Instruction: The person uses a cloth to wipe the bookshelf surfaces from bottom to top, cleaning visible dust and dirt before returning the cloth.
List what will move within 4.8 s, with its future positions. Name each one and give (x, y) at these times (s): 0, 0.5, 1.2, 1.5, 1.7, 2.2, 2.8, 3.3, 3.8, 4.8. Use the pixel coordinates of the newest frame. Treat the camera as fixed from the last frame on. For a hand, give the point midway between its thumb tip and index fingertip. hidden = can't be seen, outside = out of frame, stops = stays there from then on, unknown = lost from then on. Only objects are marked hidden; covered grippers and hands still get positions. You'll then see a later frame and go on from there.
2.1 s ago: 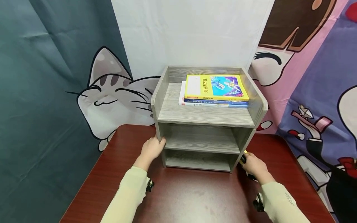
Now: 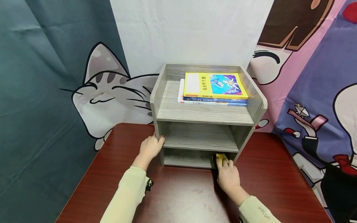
yellow and black cleaning cloth: (221, 163) (220, 161) (220, 160) (215, 160) (209, 160) (212, 160) (223, 163) (233, 165) (234, 166) (237, 164)
right hand: (219, 167) (217, 167) (216, 164) (210, 164) (205, 163) (208, 159) (218, 159) (223, 160) (224, 162) (225, 165)

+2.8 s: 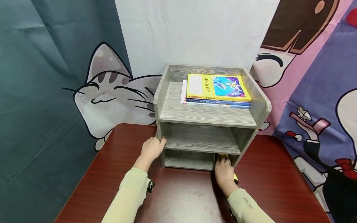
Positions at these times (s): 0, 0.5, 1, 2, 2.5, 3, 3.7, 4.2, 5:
yellow and black cleaning cloth: (225, 165) (235, 168) (236, 168) (239, 166) (236, 167) (225, 163) (205, 161) (192, 159) (187, 159)
right hand: (220, 161) (224, 162) (225, 165) (227, 167) (226, 167) (221, 164) (201, 164) (188, 163) (181, 164)

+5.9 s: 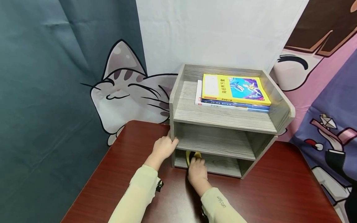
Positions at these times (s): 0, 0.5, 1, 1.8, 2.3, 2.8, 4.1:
yellow and black cleaning cloth: (193, 160) (188, 159) (182, 161) (178, 161) (176, 162) (176, 162) (191, 160)
left hand: (174, 137) (174, 137) (175, 134) (171, 108) (175, 114) stops
right hand: (192, 168) (185, 164) (180, 162) (177, 159) (176, 156) (177, 158) (191, 164)

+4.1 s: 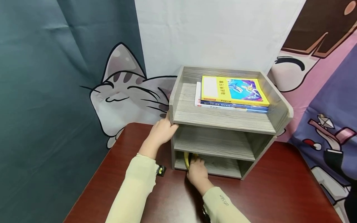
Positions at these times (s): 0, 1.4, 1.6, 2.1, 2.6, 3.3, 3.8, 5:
yellow and black cleaning cloth: (191, 161) (228, 169) (231, 175) (248, 149) (254, 146) (270, 147) (271, 146) (246, 147)
right hand: (191, 165) (231, 172) (231, 175) (250, 152) (247, 148) (254, 143) (256, 142) (241, 151)

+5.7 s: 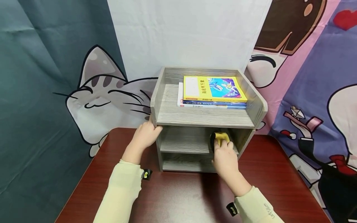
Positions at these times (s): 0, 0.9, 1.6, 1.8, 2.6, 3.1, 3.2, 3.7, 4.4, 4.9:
yellow and black cleaning cloth: (220, 142) (211, 142) (202, 141) (201, 141) (192, 140) (186, 140) (185, 140) (183, 140) (177, 140) (172, 140)
left hand: (157, 121) (157, 120) (155, 110) (157, 110) (159, 110) (156, 104) stops
right hand: (216, 149) (205, 150) (198, 148) (197, 148) (188, 148) (182, 148) (181, 148) (178, 147) (172, 147) (166, 148)

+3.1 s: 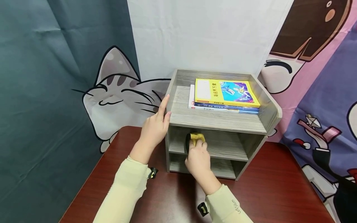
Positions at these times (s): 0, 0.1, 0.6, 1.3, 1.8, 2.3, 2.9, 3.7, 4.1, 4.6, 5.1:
yellow and black cleaning cloth: (195, 142) (195, 142) (192, 142) (186, 141) (181, 141) (177, 142) (173, 146) (172, 146) (171, 144) (175, 145) (191, 147)
right hand: (191, 149) (190, 149) (187, 149) (181, 148) (175, 148) (171, 146) (172, 139) (172, 136) (171, 135) (171, 146) (189, 150)

